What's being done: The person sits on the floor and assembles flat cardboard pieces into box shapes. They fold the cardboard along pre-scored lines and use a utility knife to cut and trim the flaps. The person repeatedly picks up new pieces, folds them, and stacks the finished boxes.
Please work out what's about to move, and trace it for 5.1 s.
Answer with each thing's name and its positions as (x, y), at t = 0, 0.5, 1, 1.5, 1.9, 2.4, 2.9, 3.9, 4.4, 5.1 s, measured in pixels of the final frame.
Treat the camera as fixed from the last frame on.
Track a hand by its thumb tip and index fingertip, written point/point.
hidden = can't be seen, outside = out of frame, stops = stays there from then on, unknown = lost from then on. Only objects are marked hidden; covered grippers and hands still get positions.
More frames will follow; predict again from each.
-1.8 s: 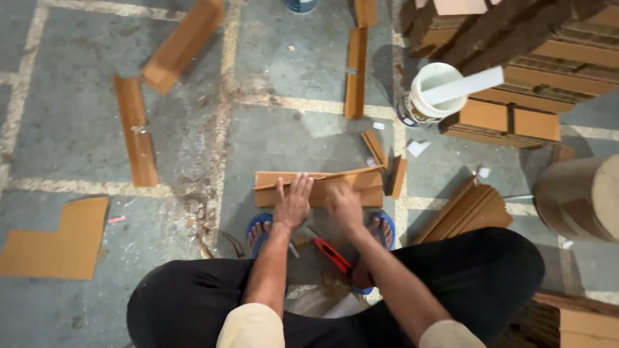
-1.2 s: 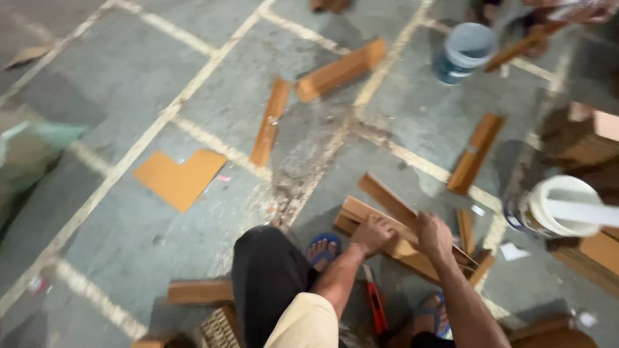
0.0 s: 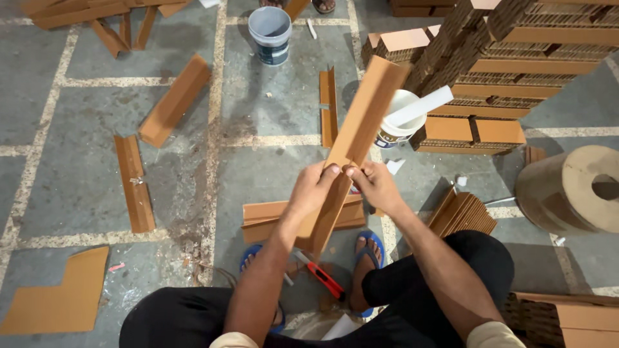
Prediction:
notched cardboard angle template: (302, 225) (302, 225) (302, 225) (331, 214) (329, 214) (327, 212) (329, 234) (308, 209) stops
brown cardboard angle strip: (348, 159) (363, 193) (204, 92) (248, 87) stops
brown cardboard angle strip: hidden hidden hidden (471, 262) (475, 267) (506, 258) (343, 178) (311, 202) stops
left hand: (336, 166)/(339, 167) (345, 201)/(348, 190) (224, 126)/(210, 125) (286, 219)/(281, 213) (284, 222)/(284, 217) (285, 221)/(286, 216) (317, 235)/(319, 231) (276, 212)/(275, 204) (255, 215)/(247, 213) (253, 217)/(251, 214)
right hand: (350, 168)/(348, 174) (374, 218)/(375, 215) (503, 242)/(511, 228) (468, 271)/(460, 270) (473, 268)/(464, 270) (512, 271)/(507, 272) (362, 183)/(355, 177) (352, 202)/(350, 198) (361, 206)/(368, 199) (365, 200)/(372, 196)

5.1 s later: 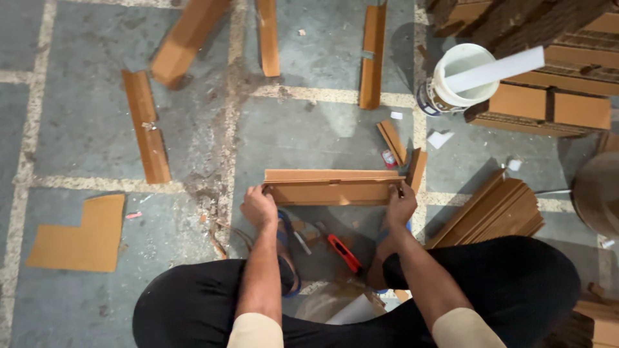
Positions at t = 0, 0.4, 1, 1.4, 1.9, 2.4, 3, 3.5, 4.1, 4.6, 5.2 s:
red utility knife: (341, 251) (341, 251) (338, 240) (339, 234) (365, 207) (343, 197) (341, 191) (339, 182) (346, 196) (346, 188) (345, 188)
notched cardboard angle template: (334, 192) (337, 191) (334, 188) (336, 187) (338, 190) (337, 185) (338, 184) (338, 180) (333, 185) (335, 182) (336, 189)
left hand: (267, 190)/(265, 187) (288, 181)/(289, 169) (325, 175)/(326, 176) (324, 178)/(325, 178) (326, 177)/(326, 177) (327, 177)/(327, 176) (328, 177)/(329, 175) (327, 174)/(328, 173) (329, 173)/(330, 171) (331, 175)/(333, 173) (329, 179)/(332, 178)
right hand: (393, 182)/(402, 178) (393, 181)/(398, 179) (338, 237)/(346, 233) (338, 243)/(339, 238) (362, 221)/(369, 210) (345, 211)/(351, 203) (340, 202)/(350, 198) (343, 194)/(349, 192) (346, 205)/(355, 203) (346, 198)/(355, 197) (347, 197)/(354, 198)

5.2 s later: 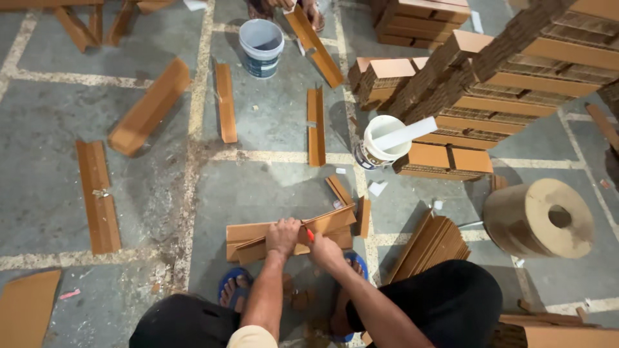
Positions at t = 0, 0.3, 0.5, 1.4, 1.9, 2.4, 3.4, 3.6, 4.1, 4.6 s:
red utility knife: (309, 233) (301, 294) (296, 285) (304, 269) stops
notched cardboard angle template: (300, 237) (297, 243) (303, 238) (309, 249) (306, 250) (306, 250) (306, 250) (306, 250) (313, 241) (321, 244)
brown cardboard angle strip: (302, 223) (300, 229) (307, 225) (325, 188) (392, 199) (384, 204) (270, 173) (177, 28) hidden hidden
left hand: (293, 228)/(295, 227) (295, 229)/(296, 228) (299, 238)/(299, 220) (322, 229)/(315, 211) (365, 208)/(367, 212) (363, 207)/(363, 209) (256, 154)/(246, 152) (169, 67)/(132, 79) (288, 234)/(279, 219) (283, 245)/(282, 232)
right hand: (311, 243)/(317, 244) (308, 296)/(313, 292) (302, 289)/(306, 281) (331, 189)/(327, 181) (391, 211)/(383, 208) (371, 211)/(366, 210) (355, 283)/(342, 256) (348, 282)/(334, 253) (504, 240)/(504, 232) (448, 298)/(447, 300)

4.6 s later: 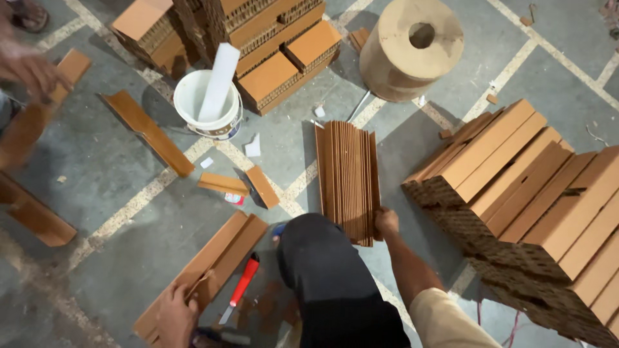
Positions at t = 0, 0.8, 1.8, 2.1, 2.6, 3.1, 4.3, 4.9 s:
red utility knife: (244, 281) (244, 281) (244, 281) (244, 281) (244, 281) (244, 281) (219, 279) (203, 277)
notched cardboard angle template: (213, 280) (204, 308) (173, 307) (178, 302) (182, 297) (184, 288) (175, 289) (173, 289)
brown cardboard angle strip: (374, 184) (236, 191) (184, 271) (188, 269) (191, 268) (193, 261) (188, 257) (188, 258)
left hand: (193, 297)/(184, 285) (200, 295)/(203, 290) (175, 295)/(176, 291) (160, 302)/(156, 293) (146, 326)/(141, 330) (148, 319)/(141, 321) (181, 271)/(182, 269) (183, 270)/(184, 268)
right hand: (377, 204)/(380, 203) (275, 170)/(264, 166) (217, 231)/(210, 220) (244, 226)/(238, 207) (244, 223)/(241, 216) (242, 214)/(243, 206) (232, 285)/(230, 273) (217, 282)/(220, 269)

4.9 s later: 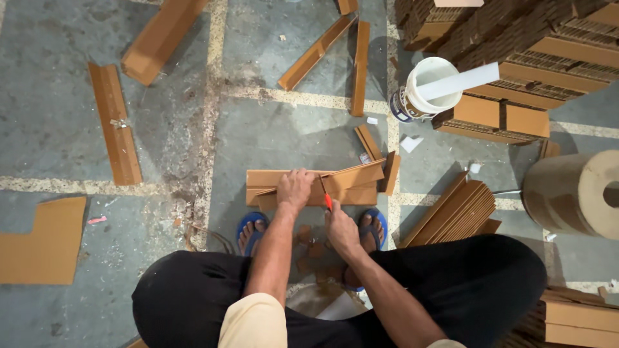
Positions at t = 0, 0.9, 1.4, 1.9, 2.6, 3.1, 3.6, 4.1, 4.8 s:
red utility knife: (328, 200) (323, 184) (334, 196) (333, 189) (330, 227) (329, 216) stops
notched cardboard angle template: (319, 189) (317, 185) (318, 189) (319, 185) (313, 193) (315, 199) (314, 201) (308, 201) (308, 201)
brown cardboard angle strip: (320, 176) (322, 172) (322, 175) (323, 169) (325, 177) (341, 186) (331, 165) (395, 149) (414, 178)
left hand: (310, 180)/(309, 180) (309, 179)/(311, 179) (312, 176)/(314, 174) (316, 176)/(318, 174) (313, 175)/(316, 174) (306, 207)/(313, 182) (303, 201)/(307, 190) (376, 176)/(373, 162) (384, 172)/(379, 169)
right hand: (327, 212)/(334, 205) (325, 197)/(331, 196) (332, 206)/(341, 204) (333, 199)/(339, 197) (336, 242)/(339, 236) (326, 207)/(330, 192) (333, 168)/(329, 161) (393, 162)/(387, 157) (398, 179)/(389, 181)

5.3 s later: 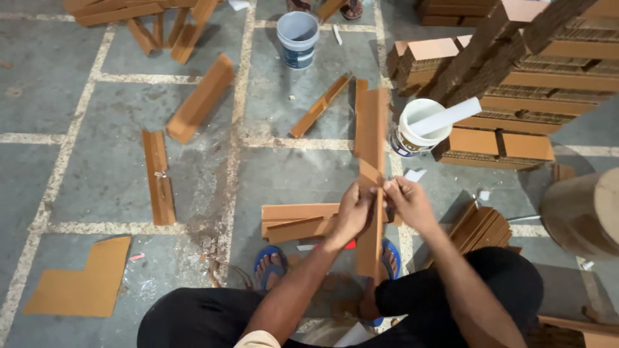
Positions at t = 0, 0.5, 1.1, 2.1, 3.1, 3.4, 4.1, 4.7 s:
notched cardboard angle template: (319, 228) (319, 228) (319, 228) (335, 220) (332, 219) (333, 229) (319, 213) (319, 210)
brown cardboard angle strip: (372, 184) (294, 179) hidden hidden (196, 39) stops
brown cardboard angle strip: hidden hidden (556, 252) (495, 275) (479, 168) (332, 182) (322, 197) (320, 195)
left hand: (372, 189)/(378, 188) (291, 179)/(289, 173) (299, 165)/(290, 147) (304, 225)/(305, 209) (311, 218)/(314, 214) (315, 221)/(316, 220) (287, 199)/(289, 192) (261, 206)/(256, 203)
right hand: (383, 188)/(382, 199) (388, 213)/(386, 183) (429, 218)/(438, 188) (458, 295)/(477, 292) (515, 186)/(511, 179) (362, 181)/(353, 174) (380, 202)/(383, 191) (377, 201)/(380, 194)

